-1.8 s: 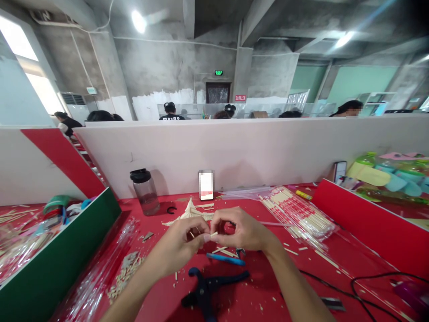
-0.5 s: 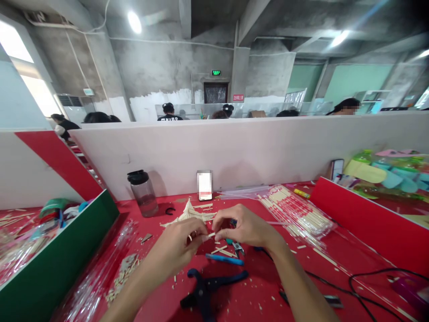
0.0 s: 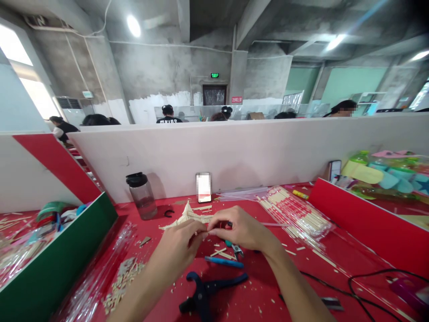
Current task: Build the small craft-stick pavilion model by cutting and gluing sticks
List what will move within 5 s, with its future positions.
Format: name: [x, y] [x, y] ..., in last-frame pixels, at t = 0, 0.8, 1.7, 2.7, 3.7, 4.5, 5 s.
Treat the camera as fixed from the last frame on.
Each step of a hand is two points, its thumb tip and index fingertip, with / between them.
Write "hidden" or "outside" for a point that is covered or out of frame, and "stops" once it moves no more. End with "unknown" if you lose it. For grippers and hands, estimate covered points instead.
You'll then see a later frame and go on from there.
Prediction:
left hand: [201, 233]/[206, 236] [200, 229]/[200, 238] [195, 238]/[201, 248] [125, 255]/[133, 256] [147, 247]/[142, 255] [194, 236]/[191, 243] [191, 232]/[194, 237]
right hand: [211, 233]/[207, 236] [213, 225]/[209, 232] [210, 241]/[205, 242] [214, 233]/[212, 235] [214, 232]/[211, 235] [202, 234]/[199, 235] [202, 234]/[199, 232]

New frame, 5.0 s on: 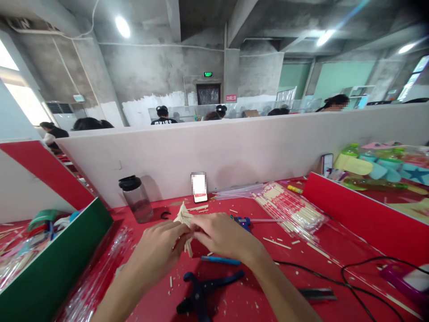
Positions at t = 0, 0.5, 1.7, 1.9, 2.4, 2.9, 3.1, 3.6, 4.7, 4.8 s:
craft-stick pavilion model: [184, 219] [184, 219] [184, 220] [184, 219] [185, 220] [185, 222] [185, 222] [185, 224] [180, 227] [180, 226]
left hand: [185, 233]/[188, 239] [181, 236]/[190, 235] [182, 239]/[192, 236] [181, 242]/[189, 240] [188, 229]/[189, 234] [185, 230]/[188, 234] [181, 232]/[185, 240] [188, 228]/[185, 240] [165, 235]/[174, 231] [178, 230]/[186, 225]
right hand: [195, 234]/[192, 233] [196, 232]/[194, 232] [197, 233]/[196, 232] [198, 236]/[194, 236] [195, 230]/[189, 231] [193, 227]/[190, 231] [192, 231]/[188, 236] [192, 229]/[191, 234] [197, 224]/[195, 226] [194, 226]/[194, 228]

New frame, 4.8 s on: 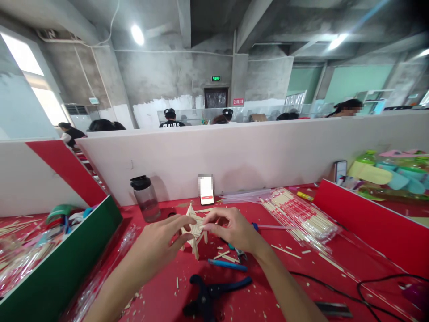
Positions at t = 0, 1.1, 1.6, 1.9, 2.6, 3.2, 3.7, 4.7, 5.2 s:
blue hot glue gun: [255, 226] [255, 226] [255, 226] [255, 226] [247, 230] [253, 218] stops
left hand: [188, 230]/[194, 226] [184, 230]/[174, 240] [188, 230]/[194, 233] [184, 228]/[188, 234] [176, 228]/[180, 235] [181, 227]/[182, 235] [180, 227]/[182, 235] [176, 228]/[177, 234] [174, 227]/[175, 235]
right hand: [204, 227]/[203, 229] [208, 223]/[206, 223] [201, 231]/[198, 232] [208, 226]/[205, 233] [255, 240]/[253, 229] [259, 230]/[259, 226] [233, 231]/[232, 229] [233, 231]/[233, 232] [223, 235]/[220, 235]

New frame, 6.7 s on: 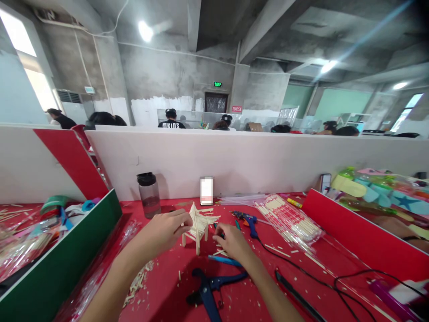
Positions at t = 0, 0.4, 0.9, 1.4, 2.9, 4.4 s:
left hand: [187, 224]/[187, 231] [188, 224]/[189, 230] [190, 226]/[192, 231] [196, 232]/[197, 237] [194, 223]/[192, 218] [192, 225]/[191, 219]
right hand: [216, 236]/[215, 236] [214, 234]/[211, 232] [220, 224]/[226, 242] [207, 235]/[202, 236] [206, 234]/[209, 235] [203, 264]/[199, 267]

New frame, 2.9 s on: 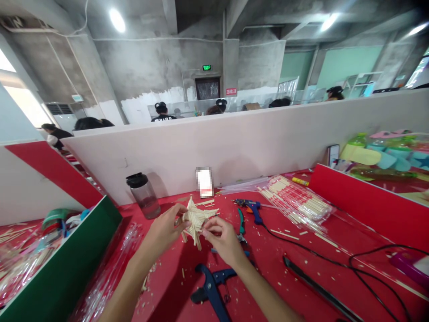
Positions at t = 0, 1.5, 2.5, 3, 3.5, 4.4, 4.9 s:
right hand: [203, 231]/[206, 231] [205, 260]/[203, 263] [202, 261]/[205, 259] [208, 248]/[206, 249] [211, 232]/[211, 236] [199, 230]/[201, 233] [197, 232]/[200, 235]

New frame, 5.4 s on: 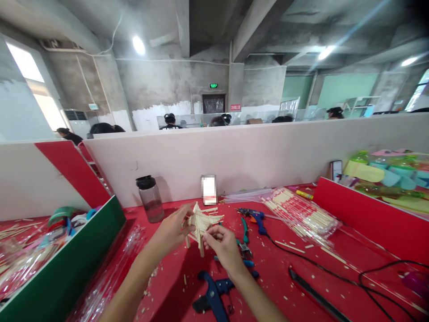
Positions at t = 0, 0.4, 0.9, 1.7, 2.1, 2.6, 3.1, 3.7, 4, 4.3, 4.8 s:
light blue pen-shaped tool: [247, 263] [247, 263] [247, 263] [247, 263] [247, 263] [247, 263] [247, 263] [247, 263] [247, 263] [247, 263] [222, 260]
right hand: [203, 233]/[206, 237] [203, 232]/[207, 237] [202, 232]/[209, 236] [202, 232]/[210, 236] [203, 231]/[209, 235] [203, 233]/[209, 235] [203, 233]/[210, 236] [208, 232]/[211, 234] [215, 226]/[218, 229] [233, 224]/[237, 237] [223, 261]/[222, 258]

